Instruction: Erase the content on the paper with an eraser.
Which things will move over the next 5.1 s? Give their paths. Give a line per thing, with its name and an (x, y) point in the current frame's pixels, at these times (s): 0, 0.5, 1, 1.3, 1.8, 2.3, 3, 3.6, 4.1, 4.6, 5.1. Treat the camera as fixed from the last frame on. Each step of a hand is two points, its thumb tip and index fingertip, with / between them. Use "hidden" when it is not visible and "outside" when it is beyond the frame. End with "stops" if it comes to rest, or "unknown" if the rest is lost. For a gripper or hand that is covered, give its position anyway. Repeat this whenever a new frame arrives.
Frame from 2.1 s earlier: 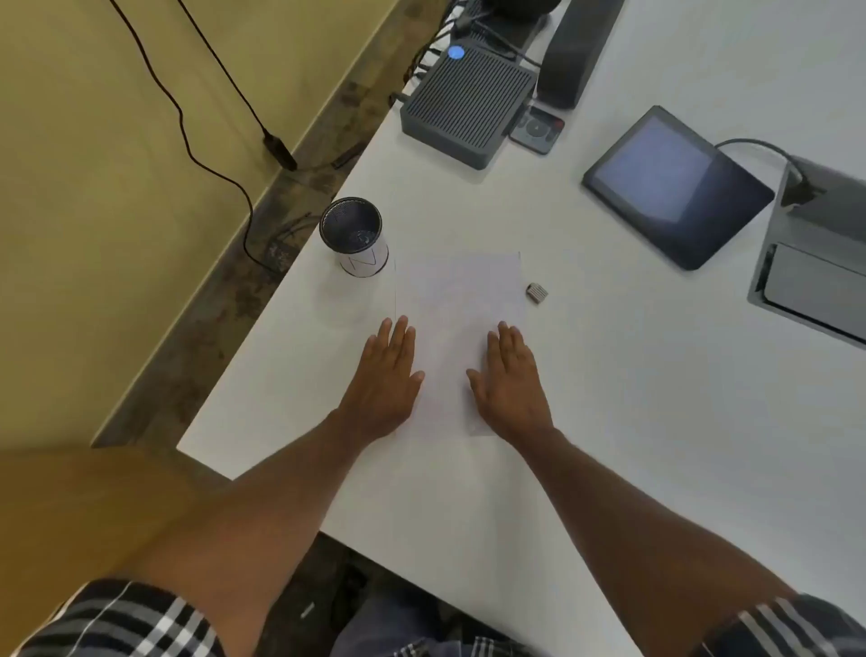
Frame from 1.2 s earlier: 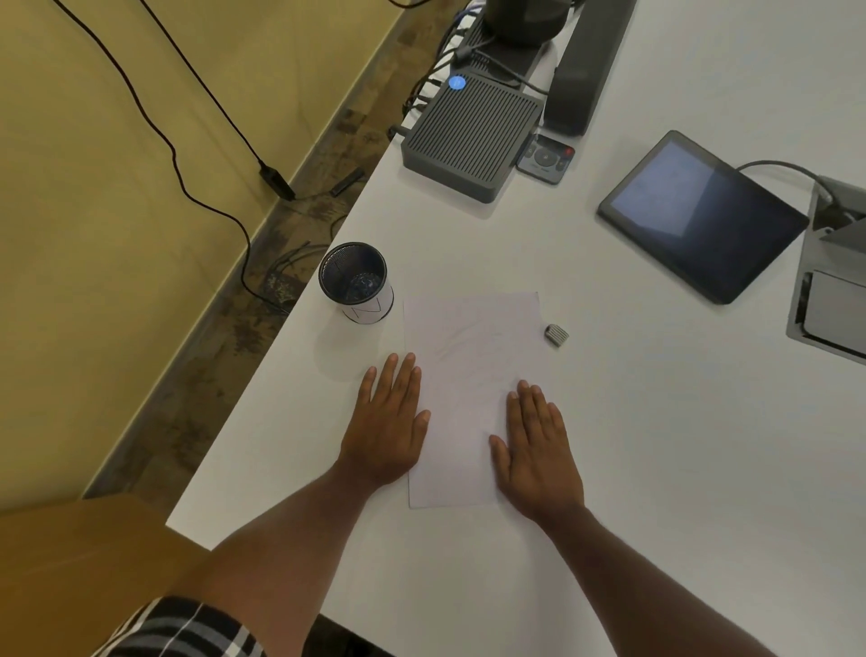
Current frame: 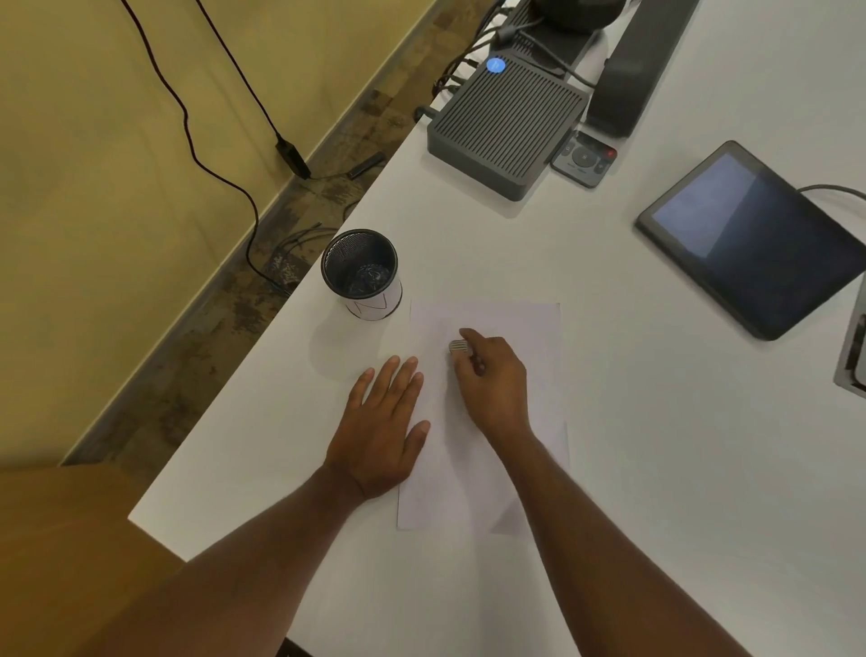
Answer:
small grey-white eraser: (460, 348) (438, 357) (449, 332) (452, 335) (447, 329) (459, 351) (440, 367) (452, 347) (502, 317) (438, 358) (467, 329)
right hand: (460, 348)/(464, 331) (440, 356)/(439, 346) (442, 346)/(443, 355) (449, 338)/(453, 350) (457, 327)/(463, 342) (463, 350)/(468, 365) (458, 359)/(463, 371) (460, 354)/(465, 365) (505, 317)/(507, 335) (458, 348)/(466, 364) (474, 332)/(479, 348)

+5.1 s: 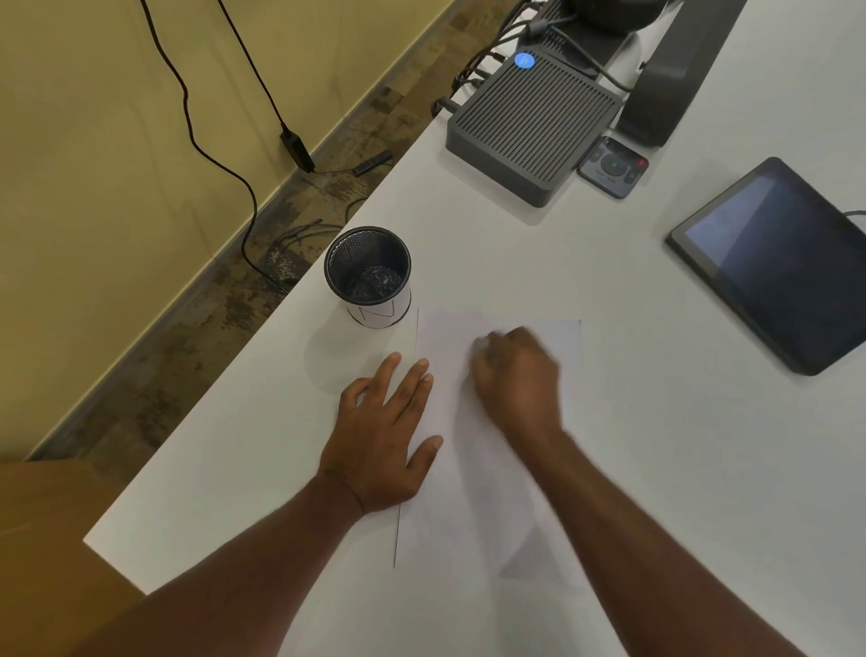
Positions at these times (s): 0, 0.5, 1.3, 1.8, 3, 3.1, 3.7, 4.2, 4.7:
small grey-white eraser: (482, 345) (469, 383) (507, 353) (486, 363) (480, 389) (476, 390) (455, 372) (514, 319) (454, 381)
right hand: (489, 349)/(493, 367) (493, 373)/(497, 385) (492, 372)/(495, 386) (490, 367)/(495, 383) (487, 394)/(491, 410) (503, 382)/(507, 399) (466, 375)/(472, 390) (522, 320)/(523, 342) (463, 389)/(467, 403)

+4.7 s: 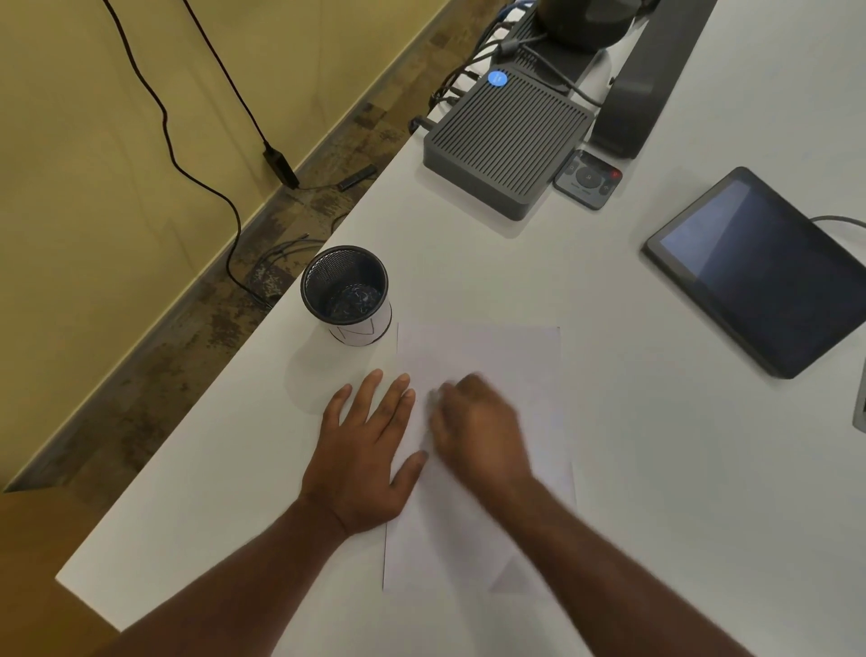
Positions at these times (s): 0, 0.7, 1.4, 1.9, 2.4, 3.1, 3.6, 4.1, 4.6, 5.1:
small grey-white eraser: (436, 397) (462, 409) (468, 416) (513, 365) (446, 383) (419, 407) (478, 365) (421, 430) (438, 400) (450, 405)
right hand: (444, 405)/(450, 419) (467, 416)/(471, 431) (473, 427)/(478, 443) (517, 366)/(518, 387) (470, 381)/(475, 399) (430, 412)/(439, 425) (480, 371)/(484, 394) (424, 443)/(426, 448) (436, 419)/(439, 429) (459, 410)/(465, 424)

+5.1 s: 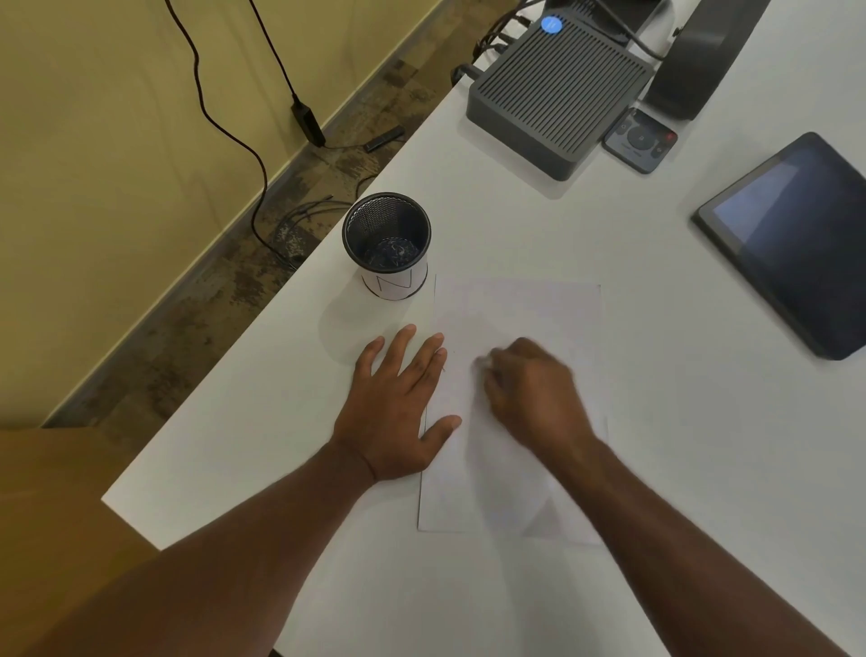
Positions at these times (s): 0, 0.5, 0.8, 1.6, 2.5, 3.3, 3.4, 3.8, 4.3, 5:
small grey-white eraser: (484, 363) (512, 368) (532, 360) (481, 392) (545, 363) (579, 352) (580, 345) (520, 365) (558, 323) (575, 305)
right hand: (494, 368)/(498, 382) (503, 384)/(507, 403) (540, 360)/(542, 384) (489, 397)/(495, 412) (539, 378)/(542, 398) (587, 352)/(591, 376) (586, 347)/(591, 372) (527, 371)/(533, 390) (566, 325)/(570, 349) (583, 303)/(589, 335)

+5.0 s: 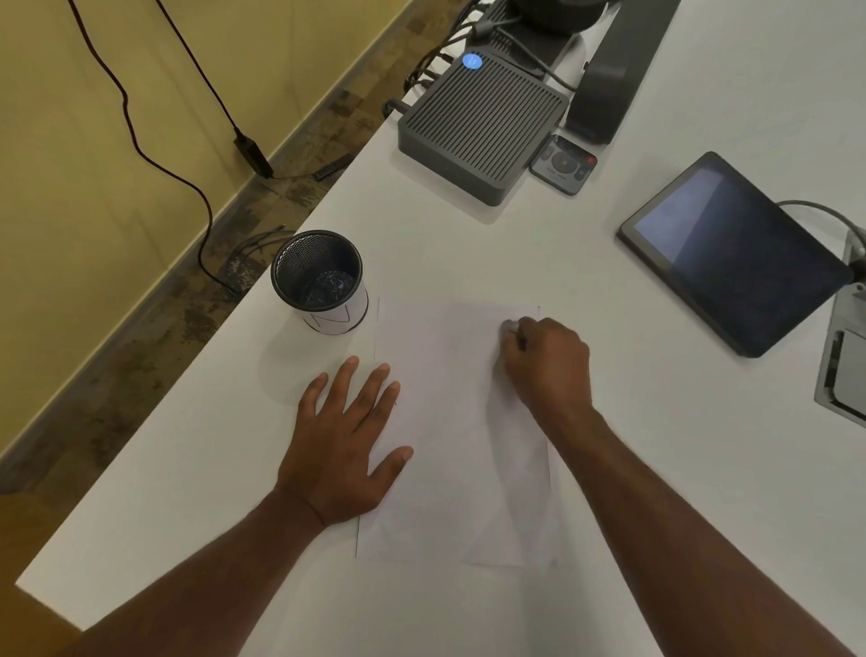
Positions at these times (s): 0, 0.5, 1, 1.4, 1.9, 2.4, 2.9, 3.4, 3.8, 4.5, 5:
small grey-white eraser: (511, 326) (471, 385) (491, 387) (471, 399) (432, 427) (475, 385) (463, 388) (453, 415) (488, 402) (467, 428) (518, 383)
right hand: (519, 324)/(527, 355) (461, 398)/(470, 423) (495, 386)/(502, 416) (476, 402)/(480, 419) (444, 435)/(450, 451) (485, 386)/(494, 409) (454, 408)/(461, 429) (461, 422)/(472, 444) (495, 404)/(506, 431) (487, 420)/(497, 448) (523, 382)/(531, 413)

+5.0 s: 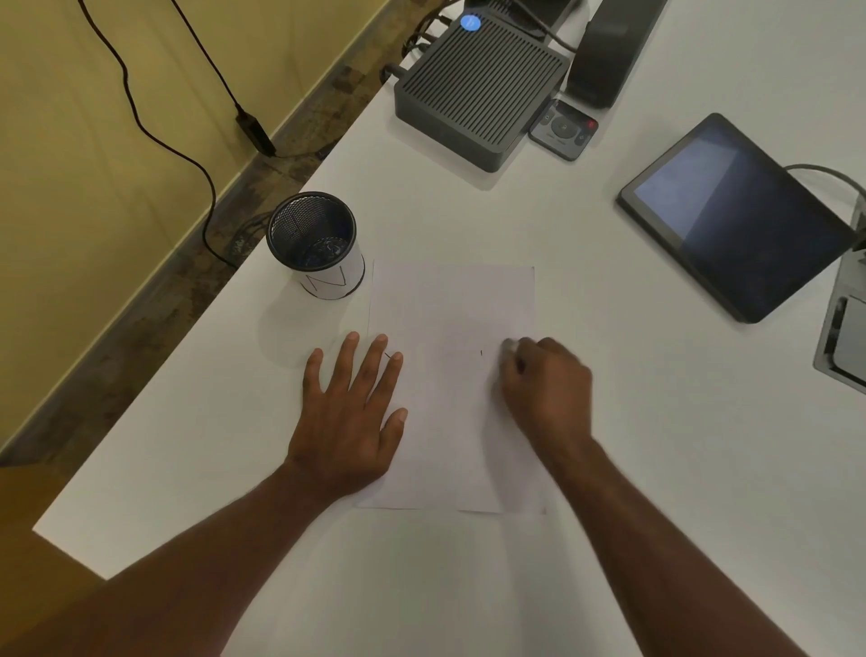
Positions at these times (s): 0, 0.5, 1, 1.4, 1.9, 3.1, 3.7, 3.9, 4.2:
small grey-white eraser: (511, 345) (453, 380) (498, 359) (521, 371) (498, 393) (459, 358) (414, 366) (449, 318) (422, 303)
right hand: (517, 345)/(524, 375) (471, 372)/(482, 398) (505, 359)/(514, 390) (525, 372)/(531, 399) (490, 407)/(500, 432) (481, 346)/(490, 372) (428, 368)/(435, 384) (443, 328)/(451, 350) (433, 304)/(439, 324)

